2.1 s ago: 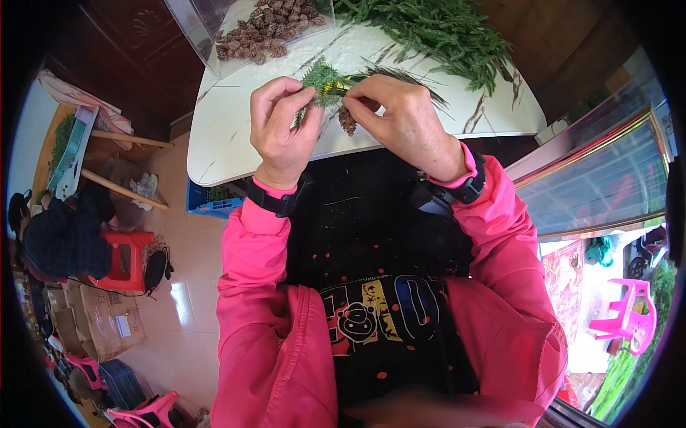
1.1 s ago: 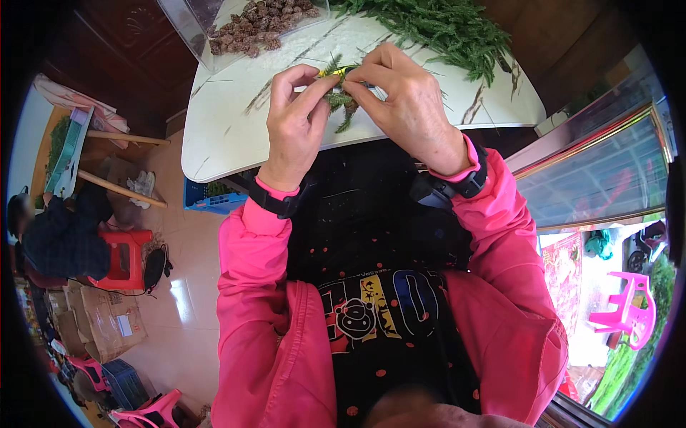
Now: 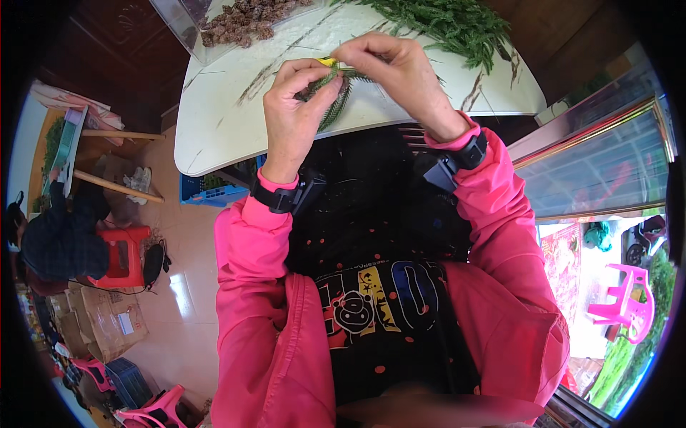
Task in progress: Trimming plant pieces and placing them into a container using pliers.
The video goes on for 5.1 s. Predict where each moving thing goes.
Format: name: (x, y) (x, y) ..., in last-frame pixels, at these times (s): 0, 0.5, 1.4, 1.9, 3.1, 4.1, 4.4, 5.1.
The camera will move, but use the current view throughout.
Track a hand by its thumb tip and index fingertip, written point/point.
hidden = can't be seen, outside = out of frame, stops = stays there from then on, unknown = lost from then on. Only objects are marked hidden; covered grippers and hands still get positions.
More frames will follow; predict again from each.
green artificial pine sprig: (337, 94) (343, 105) (336, 127) (339, 112) (346, 124) stops
small brown pine cone: (318, 90) (336, 83) (338, 103) hidden hidden hidden hidden hidden
left hand: (338, 85)/(331, 72) (332, 80)/(328, 71) (324, 85)/(337, 80) (337, 93)/(337, 80) (353, 110)/(356, 99) (356, 109)/(359, 99) (354, 104)/(351, 91) (354, 111)/(357, 101)
right hand: (345, 62)/(340, 57) (344, 69)/(340, 54) (349, 93)/(334, 77) (355, 88)/(345, 71) (378, 97)/(353, 86) (383, 97)/(360, 88) (375, 98)/(361, 82) (379, 100)/(367, 85)

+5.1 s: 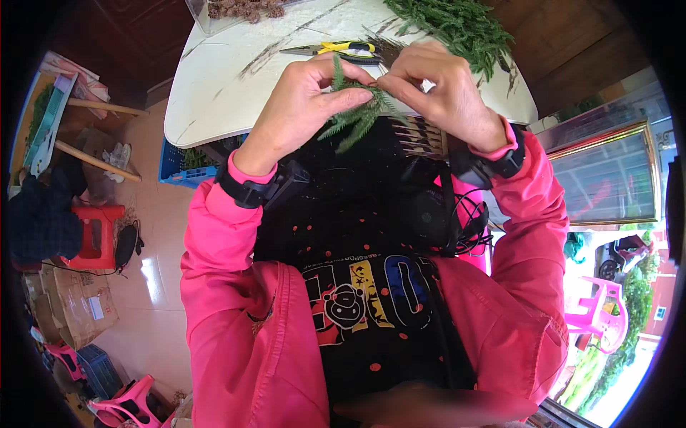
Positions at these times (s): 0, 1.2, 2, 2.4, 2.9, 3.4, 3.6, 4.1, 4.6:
green artificial pine sprig: (356, 105) (359, 111) (359, 110) (355, 104) (361, 110) (351, 102) (353, 104) (285, 84) (247, 69)
small brown pine cone: hidden (355, 108) (355, 109) (355, 109) (354, 110) (343, 102) (326, 93) (283, 72) (248, 60)
yellow and black pliers: (330, 48) (330, 48) (330, 48) (330, 48) (330, 48) (330, 48) (330, 48) (330, 48) (327, 30)
left hand: (366, 94)/(368, 85) (368, 99)/(370, 89) (368, 98)/(369, 88) (368, 95)/(369, 81) (366, 97)/(369, 89) (358, 90)/(359, 77) (360, 91)/(361, 81) (283, 58)/(289, 50) (248, 43)/(252, 36)
right hand: (392, 87)/(383, 71) (402, 77)/(391, 67) (401, 87)/(397, 71) (393, 108)/(392, 81) (404, 79)/(402, 69) (398, 79)/(398, 67) (401, 77)/(398, 68) (345, 48)/(345, 31) (338, 45)/(332, 43)

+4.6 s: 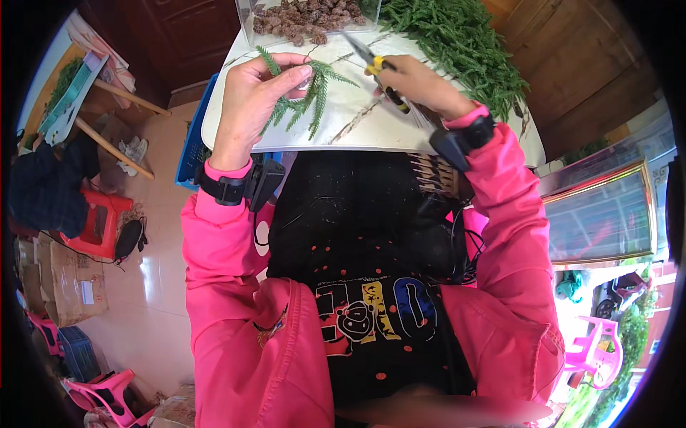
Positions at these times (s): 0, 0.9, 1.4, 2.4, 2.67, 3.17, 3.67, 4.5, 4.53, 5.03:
green artificial pine sprig: (300, 90) (320, 97) (320, 99) (333, 91) (335, 92) (340, 97) (320, 86) hidden hidden hidden
yellow and black pliers: (377, 68) (381, 109) (381, 110) (389, 133) (388, 129) (383, 132) (372, 145) (434, 72) (445, 73) (413, 65)
left hand: (305, 66)/(308, 60) (323, 85)/(321, 75) (325, 88)/(323, 77) (334, 82)/(332, 66) (336, 84)/(336, 68) (338, 87)/(343, 72) (311, 78)/(313, 63) (175, 155)/(177, 153) (170, 150)/(171, 148) (252, 66)/(254, 60)
right hand: (378, 81)/(371, 78) (384, 119)/(388, 124) (384, 120)/(390, 124) (395, 147)/(361, 141) (393, 142)/(358, 138) (380, 147)/(362, 145) (379, 153)/(351, 155) (445, 86)/(434, 76) (448, 85)/(439, 73) (419, 79)/(413, 62)

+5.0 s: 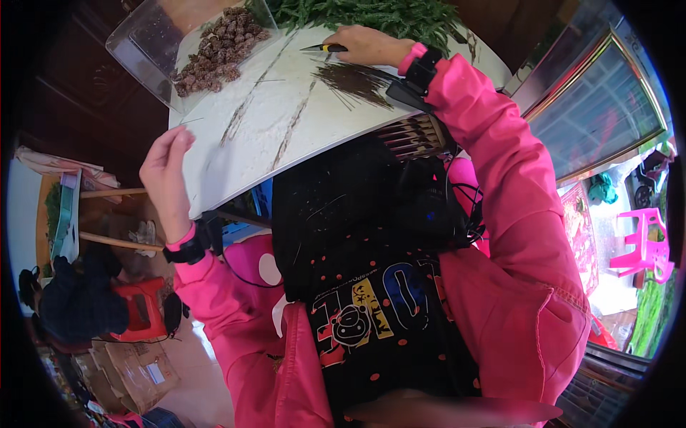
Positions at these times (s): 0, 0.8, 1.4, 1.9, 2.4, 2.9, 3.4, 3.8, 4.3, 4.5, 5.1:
yellow and black pliers: (326, 47) (291, 116) stops
small brown pine cone: hidden hidden hidden hidden (221, 71) (199, 115) (199, 138) (200, 142) (204, 139) (211, 137) (220, 136)
thin brown wire: hidden hidden hidden hidden hidden (253, 110) (214, 147) (220, 143) (221, 133) (223, 136) (230, 142)
left hand: (177, 136)/(178, 128) (200, 125)/(202, 118) (235, 66)/(234, 60) (240, 77)/(238, 71) (223, 69)/(221, 61) (195, 123)/(195, 91) (201, 156)/(190, 120) (214, 154)/(191, 126) (206, 149)/(197, 126) (200, 145)/(207, 119) (196, 138)/(213, 118)
right hand: (340, 56)/(328, 43) (312, 94)/(314, 84) (371, 63)/(375, 62) (368, 64)/(372, 63) (359, 37)/(357, 44) (265, 101)/(246, 100) (230, 150)/(224, 146) (238, 150)/(235, 146) (235, 136)/(237, 134) (235, 136)/(237, 131) (244, 134)/(241, 130)

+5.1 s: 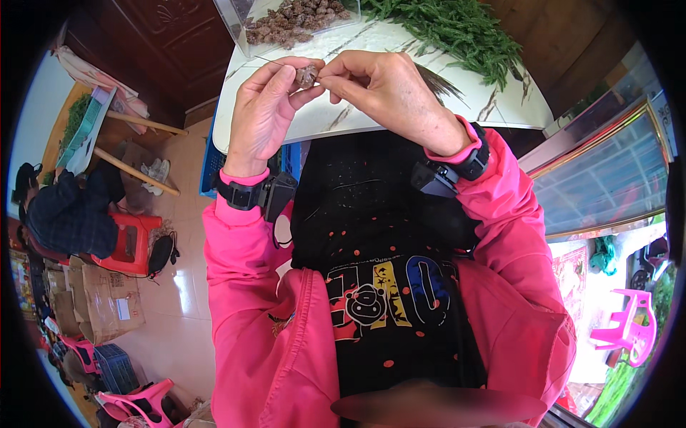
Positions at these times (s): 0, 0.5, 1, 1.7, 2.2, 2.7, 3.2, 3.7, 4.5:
small brown pine cone: (304, 77) (304, 78) (314, 89) (334, 82) (331, 91) (336, 80) (368, 79) (482, 54) (473, 51)
thin brown wire: (314, 83) (316, 78) (296, 66) (326, 68) (321, 73) (342, 68) (364, 64) hidden hidden
left hand: (282, 69)/(303, 60) (279, 76)/(295, 65) (293, 70)/(312, 72) (329, 86)/(340, 82) (335, 96)/(337, 90) (333, 82)/(339, 71) (369, 79)/(369, 55) (425, 52)/(426, 49) (397, 8)/(391, 4)
right hand: (332, 81)/(327, 78) (330, 80)/(328, 78) (335, 75)/(340, 69) (338, 72)/(339, 71) (336, 75)/(335, 71) (349, 72)/(345, 66) (376, 75)/(371, 74) (495, 54)/(486, 50) (486, 46)/(478, 45)

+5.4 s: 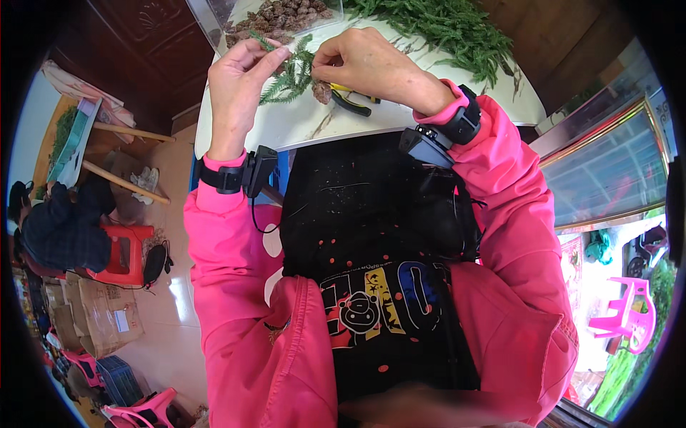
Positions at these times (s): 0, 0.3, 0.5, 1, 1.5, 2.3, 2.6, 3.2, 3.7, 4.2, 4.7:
small brown pine cone: (323, 92) (339, 96) (348, 101) (350, 98) (352, 94) (353, 88) (353, 86) (346, 88) (345, 88) (334, 79) hidden
green artificial pine sprig: (289, 73) (300, 71) (309, 74) (314, 78) (330, 70) (329, 75) (335, 79) (327, 80) (331, 79) (315, 73) (318, 90)
left hand: (281, 51)/(280, 45) (290, 54)/(288, 47) (304, 58)/(301, 50) unknown
right hand: (319, 70)/(323, 66) (339, 72)/(340, 74) (344, 72)/(347, 71) (341, 73)/(350, 70) (351, 68)/(359, 67) (350, 65)/(356, 62) (347, 65)/(349, 60) (340, 62)/(340, 59) (341, 68)/(332, 64) (332, 60)/(327, 58) (335, 63)/(327, 60)

